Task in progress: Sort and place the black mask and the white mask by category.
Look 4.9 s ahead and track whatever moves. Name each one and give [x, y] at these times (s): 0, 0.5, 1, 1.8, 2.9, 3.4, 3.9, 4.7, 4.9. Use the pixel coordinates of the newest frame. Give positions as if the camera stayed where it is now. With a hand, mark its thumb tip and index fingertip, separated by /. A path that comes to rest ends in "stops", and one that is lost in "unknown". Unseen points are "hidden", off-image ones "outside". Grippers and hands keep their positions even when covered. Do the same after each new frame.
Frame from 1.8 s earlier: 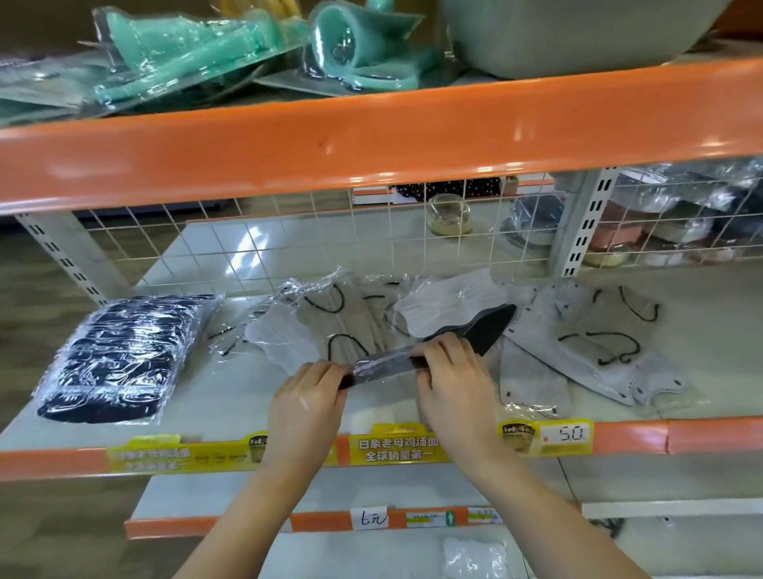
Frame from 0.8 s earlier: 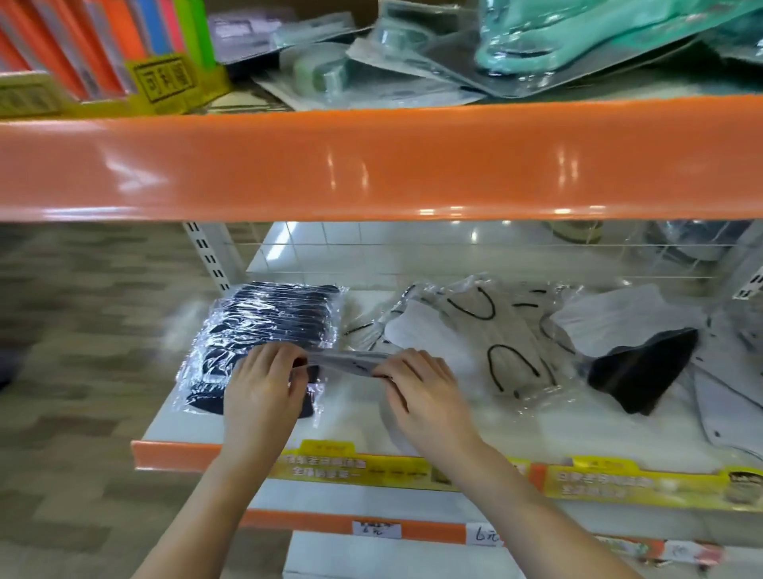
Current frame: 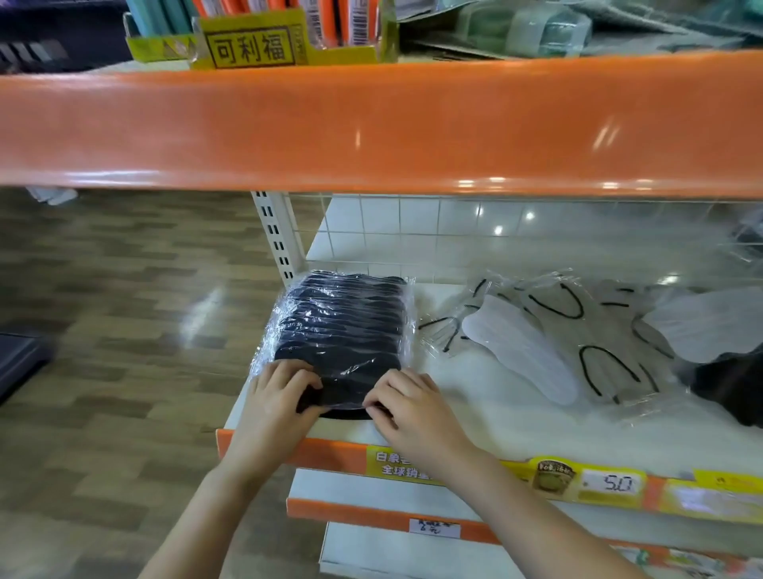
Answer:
black mask in clear wrapper: [339, 389] [334, 392] [332, 391] [327, 395] [369, 407] stops
black mask in clear wrapper: [737, 377] [737, 377] [737, 377] [737, 377] [737, 377] [734, 367] [740, 376] [748, 399] [761, 387]
left hand: [319, 403]/[312, 387] [326, 404]/[320, 404] [309, 405]/[305, 406] [372, 387]/[371, 379] [696, 436]/[693, 432] [758, 443]/[747, 431] outside/[748, 429] outside outside
right hand: [371, 401]/[368, 405] [370, 408]/[367, 415] [370, 409]/[367, 413] [416, 391]/[407, 394] [757, 423]/[743, 416] [738, 448]/[762, 417] outside outside outside

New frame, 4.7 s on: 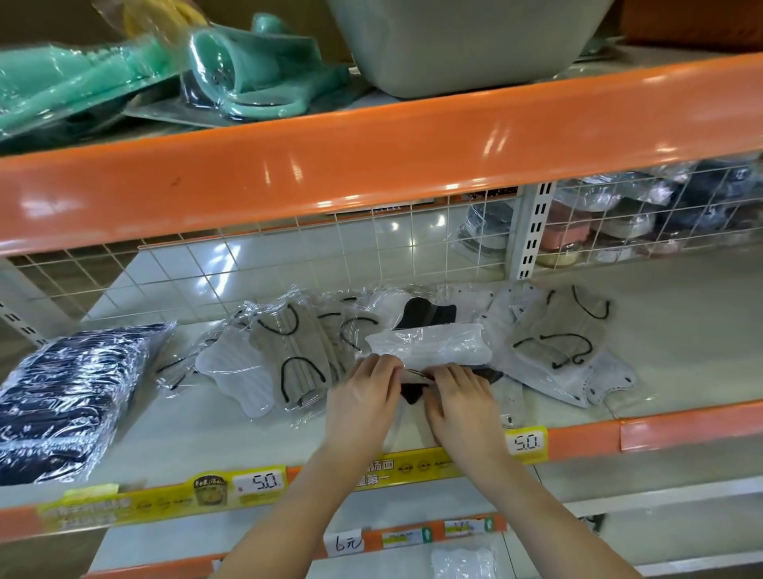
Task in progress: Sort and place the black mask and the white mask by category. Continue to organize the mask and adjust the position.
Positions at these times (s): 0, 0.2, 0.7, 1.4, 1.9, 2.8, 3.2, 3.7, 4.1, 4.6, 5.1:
black mask in clear wrapper: [412, 376] [417, 364] [371, 361] [217, 377] [87, 398] [8, 473] [19, 471] [27, 463] [27, 455] [35, 472] [35, 472]
left hand: [391, 367]/[394, 374] [376, 356]/[380, 356] [324, 361]/[316, 359] [165, 372]/[171, 373] [22, 400]/[39, 391] outside [11, 489]/[3, 462] outside [13, 472]/[34, 461] [139, 431]/[162, 428] [304, 433]/[316, 419]
right hand: [432, 389]/[430, 380] [455, 377]/[450, 370] [414, 361]/[411, 359] [267, 382]/[253, 378] [146, 400]/[137, 396] [45, 477]/[45, 482] [36, 479]/[43, 485] [40, 473]/[51, 474] [44, 464]/[51, 466] [184, 425]/[186, 425] [345, 408]/[344, 404]

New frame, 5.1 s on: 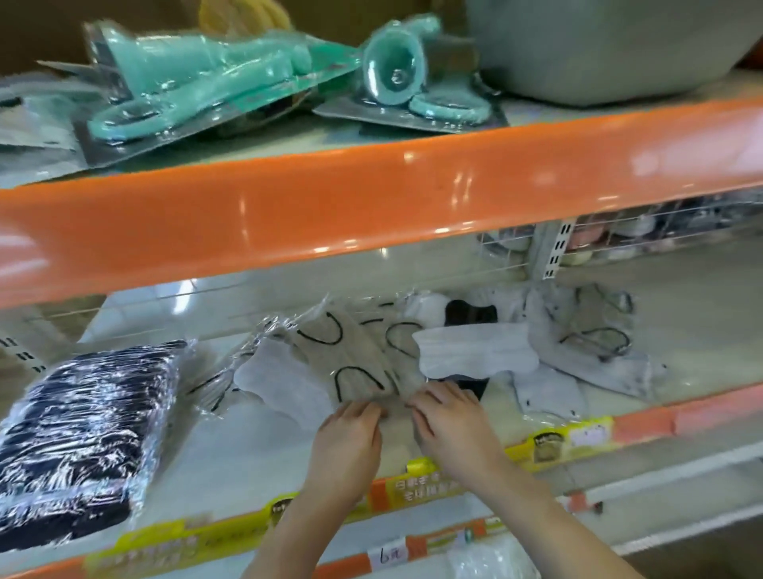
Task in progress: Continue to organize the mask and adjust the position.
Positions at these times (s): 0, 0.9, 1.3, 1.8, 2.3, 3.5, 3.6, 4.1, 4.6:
black mask in clear wrapper: [467, 349] [464, 346] [458, 358] [461, 387] [428, 377] [138, 444] [100, 454] [44, 500] [49, 516]
left hand: [374, 443]/[384, 428] [485, 427]/[461, 398] [470, 416]/[466, 408] [441, 391]/[453, 391] [384, 385]/[381, 372] [50, 451]/[63, 444] [6, 464]/[24, 455] outside outside
right hand: [418, 413]/[411, 410] [500, 397]/[487, 389] [503, 399]/[495, 385] [508, 383]/[501, 376] [495, 372]/[492, 375] [184, 423]/[176, 422] [148, 442]/[145, 443] [121, 507]/[85, 508] [110, 523]/[89, 522]

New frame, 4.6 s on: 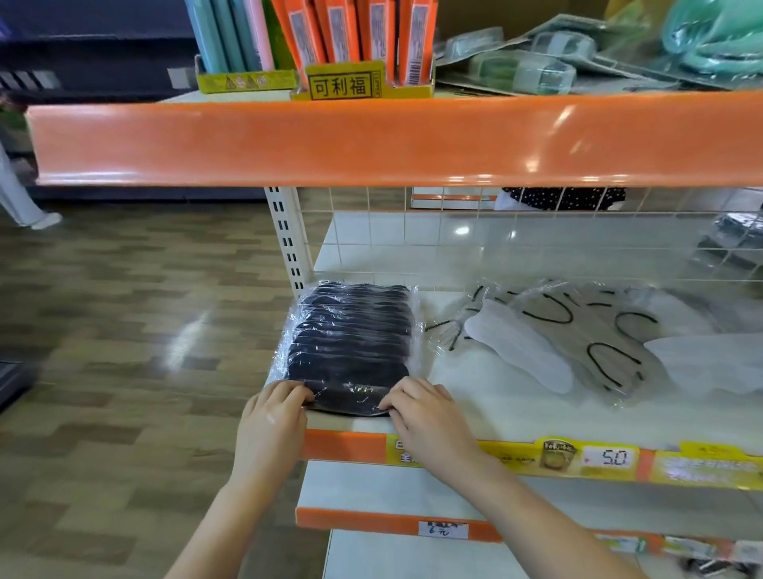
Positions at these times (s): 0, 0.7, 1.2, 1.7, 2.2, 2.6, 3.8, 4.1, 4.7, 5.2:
black mask in clear wrapper: [346, 398] [351, 402] [327, 412] stops
white mask in clear wrapper: [519, 345] [519, 345] [519, 345] [522, 341] [548, 358] [565, 366] [590, 381] [600, 398] stops
grey wrapped mask with black loops: [584, 338] [584, 338] [584, 338] [579, 329] [563, 329] [564, 336] [570, 420] stops
grey wrapped mask with black loops: [629, 319] [629, 319] [629, 319] [624, 321] [632, 338] [638, 344] [708, 362] [675, 359] [752, 375] outside
left hand: [293, 413]/[306, 406] [320, 422]/[314, 407] [467, 373]/[469, 369] [525, 353]/[513, 331] [542, 349]/[525, 345] [556, 338]/[539, 324] [574, 349]/[559, 319] [557, 341]/[543, 325] [590, 339]/[575, 334] [615, 335]/[607, 320]
right hand: [393, 417]/[381, 411] [394, 411]/[383, 413] [509, 370]/[504, 361] [568, 338]/[574, 325] [596, 341]/[622, 324] [643, 339]/[639, 322] [623, 314]/[619, 314] [584, 329]/[586, 306] [613, 354]/[602, 338] [680, 341]/[683, 324]

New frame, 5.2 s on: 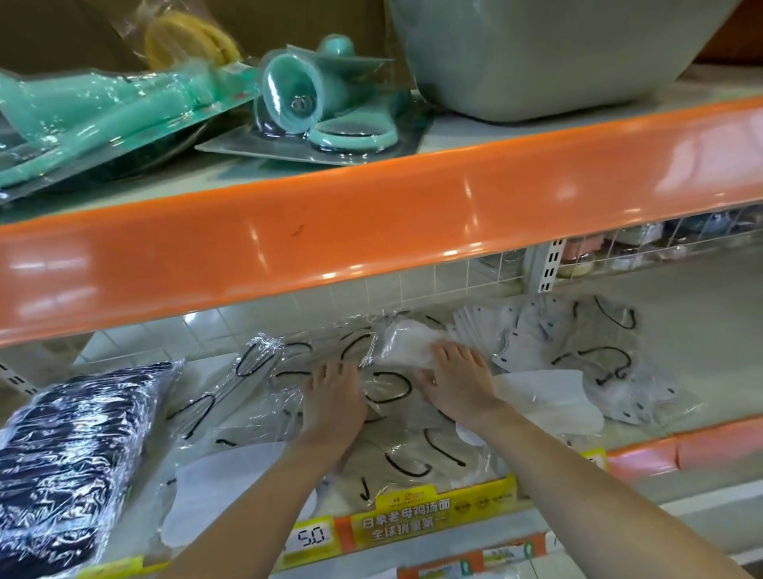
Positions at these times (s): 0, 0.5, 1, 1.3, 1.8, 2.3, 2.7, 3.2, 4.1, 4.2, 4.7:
white mask in clear wrapper: [536, 405] [536, 405] [536, 405] [536, 405] [536, 405] [536, 405] [536, 405] [536, 405] [536, 405] [536, 405] [486, 421]
white mask in clear wrapper: [417, 346] [418, 366] [428, 371] [410, 365] [425, 366] hidden hidden hidden hidden hidden hidden
bunch of pale wrapped masks: [483, 332] [483, 332] [475, 334] [476, 337] [460, 328] [393, 311] [406, 335] [381, 364] [383, 386] [387, 383] [386, 379]
bunch of white-backed black masks: [572, 361] [572, 361] [572, 361] [572, 361] [572, 361] [572, 361] [572, 361] [572, 361] [572, 361] [572, 361] [549, 353]
left hand: [351, 378]/[353, 359] [380, 352]/[364, 351] [385, 392]/[396, 375] [382, 379]/[370, 361] [414, 382]/[417, 355] [414, 347]/[395, 319] [376, 368]/[376, 315] [345, 403]/[358, 375] [394, 431]/[365, 425] [402, 420]/[372, 392] [505, 393]/[509, 371]
right hand: [418, 367]/[432, 343] [422, 389]/[423, 378] [467, 361]/[458, 349] [449, 370]/[480, 332] [472, 331]/[470, 341] [412, 311]/[408, 309] [390, 348]/[384, 355] [414, 378]/[421, 373] [419, 387]/[414, 375] [429, 381]/[425, 369] [524, 379]/[545, 341]

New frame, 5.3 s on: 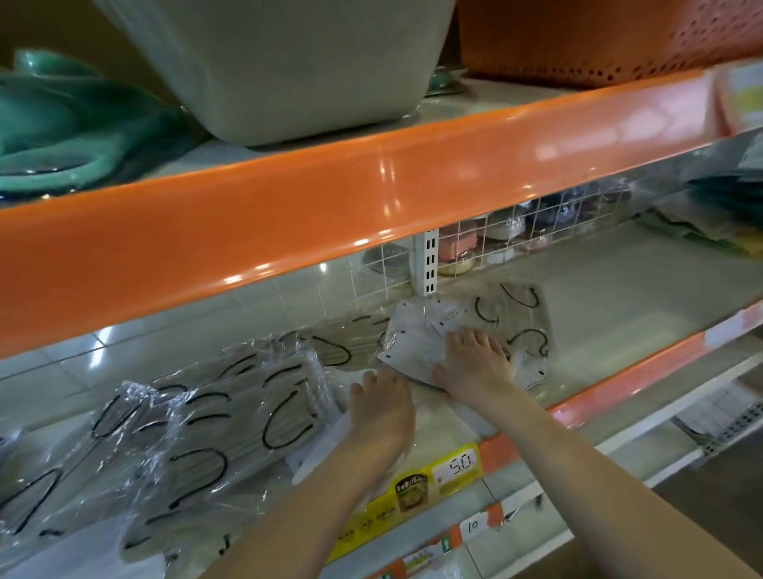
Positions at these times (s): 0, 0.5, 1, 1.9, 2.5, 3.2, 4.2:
white mask in clear wrapper: [370, 427] [368, 449] stops
bunch of white-backed black masks: [444, 346] [439, 341] [428, 341] [388, 301] [348, 375] [302, 396] [272, 419]
black mask in clear wrapper: hidden hidden hidden hidden [331, 376] [272, 403] [58, 498]
left hand: [398, 393]/[394, 380] [405, 364]/[397, 356] [421, 348]/[407, 350] [352, 291]/[351, 305] [314, 441]/[318, 403] [213, 426]/[236, 415] outside/[3, 517]
right hand: [430, 357]/[451, 335] [445, 369]/[459, 340] [445, 364]/[450, 354] [425, 352]/[432, 341] [394, 353]/[395, 365] [318, 410]/[315, 367] [87, 520]/[92, 501]

